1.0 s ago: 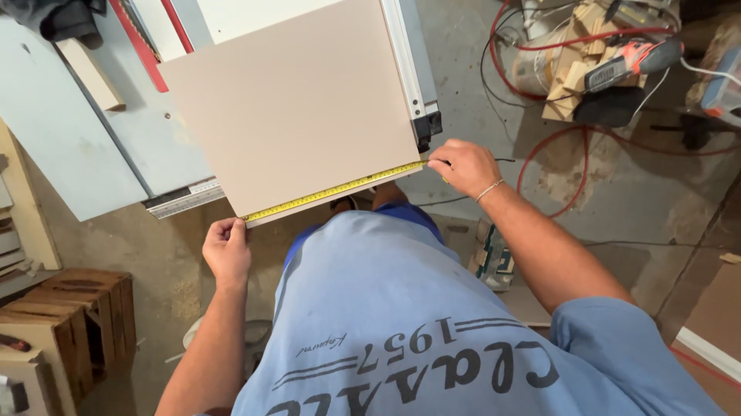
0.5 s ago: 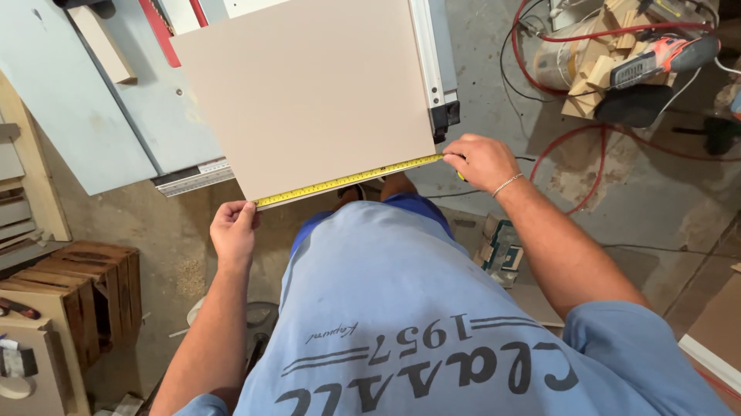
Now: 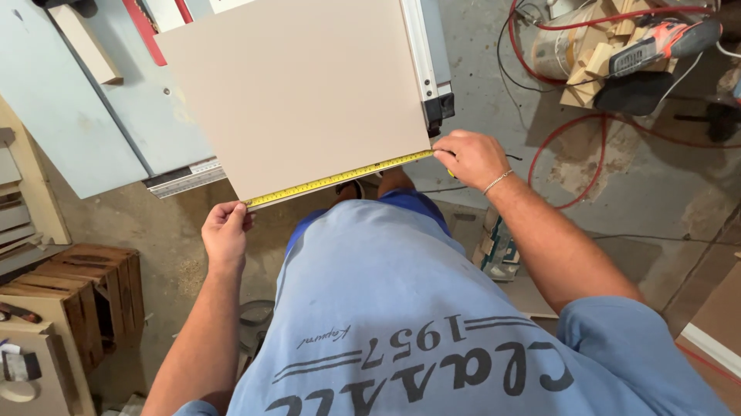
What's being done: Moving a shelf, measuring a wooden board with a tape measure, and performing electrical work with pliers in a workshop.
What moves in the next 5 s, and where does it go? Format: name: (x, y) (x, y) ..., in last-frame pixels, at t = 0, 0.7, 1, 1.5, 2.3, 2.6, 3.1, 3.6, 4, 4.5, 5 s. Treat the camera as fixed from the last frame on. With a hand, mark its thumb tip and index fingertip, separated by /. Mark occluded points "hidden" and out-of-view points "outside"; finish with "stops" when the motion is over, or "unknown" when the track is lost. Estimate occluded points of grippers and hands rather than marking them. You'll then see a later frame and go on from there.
yellow and black tape measure: (347, 177) (354, 175) (351, 174) (347, 178) (350, 178) (348, 178) (348, 178) (351, 177) (337, 159) (271, 52) (303, 84)
left hand: (241, 205)/(241, 203) (236, 208)/(241, 208) (239, 204)/(240, 203) (238, 206)/(239, 208) (244, 210)/(243, 209) (244, 209)/(243, 209) (242, 210)/(242, 209) (245, 205)/(244, 205) (219, 186)/(220, 188) (125, 55)/(129, 58) (230, 55)/(226, 44)
right hand: (439, 154)/(438, 153) (442, 153)/(437, 151) (435, 151)/(434, 149) (435, 151)/(440, 155) (436, 151)/(447, 159) (437, 152)/(446, 159) (435, 152)/(444, 159) (437, 157)/(442, 159) (433, 138)/(431, 134) (373, 49)/(374, 48) (285, 46)/(291, 48)

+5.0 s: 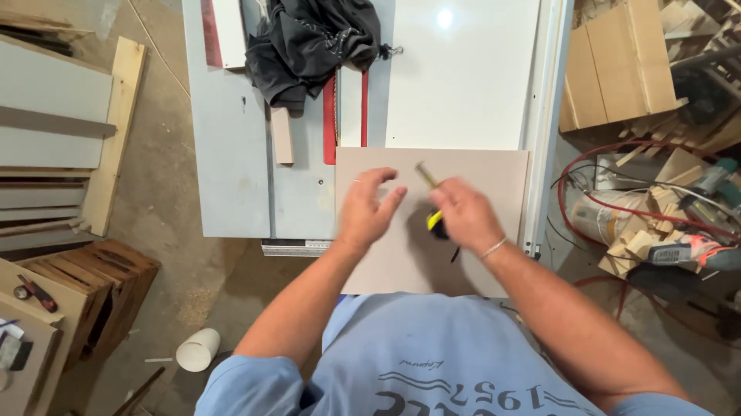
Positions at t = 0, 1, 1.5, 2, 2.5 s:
yellow and black tape measure: (438, 220) (483, 185) (422, 249) (414, 169) (415, 160)
beige wooden board: (428, 222) (398, 222) stops
left hand: (399, 187)/(396, 176) (315, 267)/(317, 272) (374, 232)/(373, 225) (309, 171)/(309, 164) (309, 160)/(308, 156)
right hand: (437, 190)/(436, 190) (482, 153)/(469, 160) (397, 236)/(400, 240) (510, 172)/(517, 178) (512, 168)/(524, 175)

